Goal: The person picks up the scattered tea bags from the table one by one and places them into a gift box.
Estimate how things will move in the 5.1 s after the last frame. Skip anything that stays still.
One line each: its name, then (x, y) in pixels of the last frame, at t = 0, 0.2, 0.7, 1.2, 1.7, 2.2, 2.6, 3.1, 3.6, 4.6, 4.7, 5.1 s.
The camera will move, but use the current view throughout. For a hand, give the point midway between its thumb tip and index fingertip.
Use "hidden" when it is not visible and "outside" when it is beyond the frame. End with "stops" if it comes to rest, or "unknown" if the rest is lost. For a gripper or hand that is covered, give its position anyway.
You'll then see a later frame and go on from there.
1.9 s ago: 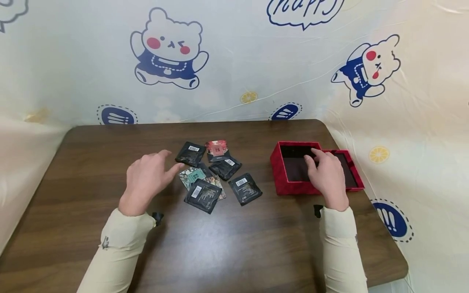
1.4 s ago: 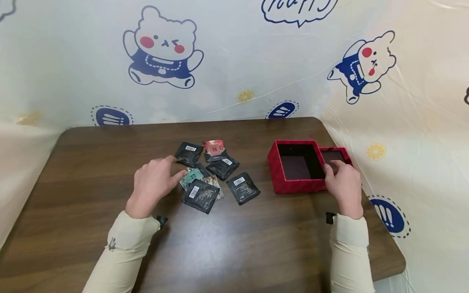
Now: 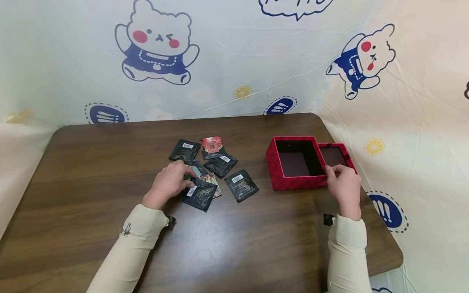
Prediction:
black tea bag: (199, 194) (200, 192) (210, 182) (223, 168) (236, 162) (258, 155) (271, 150) (289, 150) (300, 154) (291, 166) stops
left hand: (187, 182) (185, 179) (188, 173) (199, 163) (213, 157) (233, 151) (246, 147) (264, 146) (279, 147) (286, 156) (286, 155) (281, 151)

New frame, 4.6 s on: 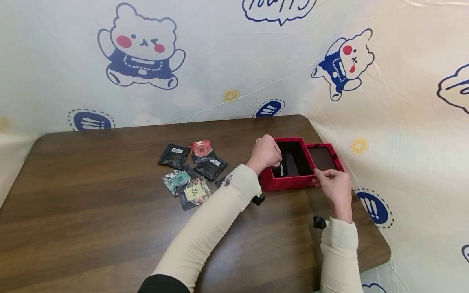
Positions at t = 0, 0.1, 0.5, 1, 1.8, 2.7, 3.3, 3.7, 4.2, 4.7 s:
left hand: (275, 157) (275, 157) (269, 152) (244, 145) (203, 146) (158, 153) (148, 159) (150, 159) (149, 153) (146, 150)

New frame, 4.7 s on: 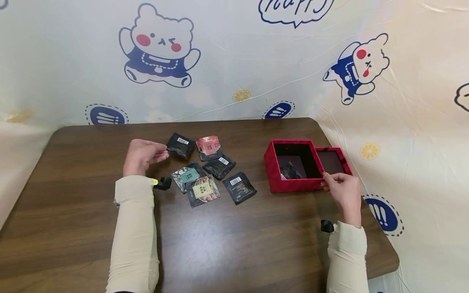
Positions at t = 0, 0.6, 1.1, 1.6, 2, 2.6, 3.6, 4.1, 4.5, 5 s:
black tea bag: (181, 146) (179, 143) (192, 139) (215, 135) (237, 140) (265, 146) (295, 161) (293, 163) (286, 169) (289, 170)
left hand: (158, 146) (154, 144) (168, 140) (190, 136) (213, 138) (242, 142) (276, 155) (279, 158) (274, 160) (270, 158)

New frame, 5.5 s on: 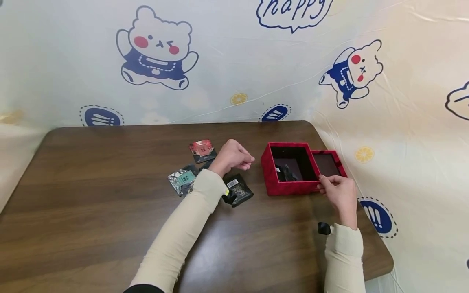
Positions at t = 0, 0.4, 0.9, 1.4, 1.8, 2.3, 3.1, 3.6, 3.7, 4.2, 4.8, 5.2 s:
black tea bag: (238, 190) (238, 190) (238, 190) (239, 192) (240, 191) (240, 187) (245, 174) (252, 166) (253, 165) (267, 159) (280, 157) (286, 158)
left hand: (247, 161) (239, 164) (235, 172) (233, 176) (231, 175) (231, 171) (231, 160) (235, 154) (236, 153) (245, 150) (257, 149) (264, 149)

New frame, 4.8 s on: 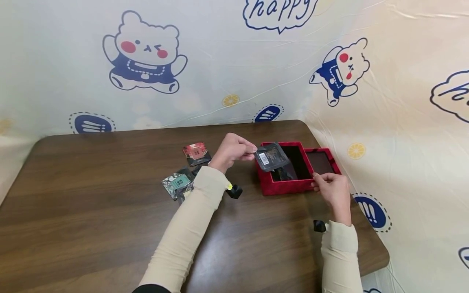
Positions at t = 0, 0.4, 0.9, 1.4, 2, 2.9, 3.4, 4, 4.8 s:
black tea bag: (272, 157) (278, 158) (282, 161) (281, 167) (279, 169) stops
left hand: (249, 149) (256, 150) (262, 152) (265, 155) (265, 157) (253, 155) (231, 153) (209, 147) (177, 147)

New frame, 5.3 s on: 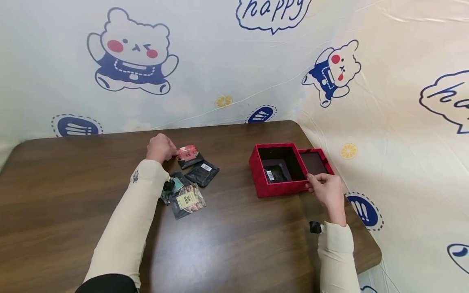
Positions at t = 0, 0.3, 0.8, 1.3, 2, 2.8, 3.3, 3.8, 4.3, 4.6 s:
red and black tea bag: (189, 155) (188, 150) (189, 149) (208, 138) (246, 139) (279, 163) (276, 170) (274, 175) stops
left hand: (168, 152) (166, 152) (169, 146) (185, 135) (228, 138) (264, 159) (267, 166) (258, 161) (233, 159) (218, 160)

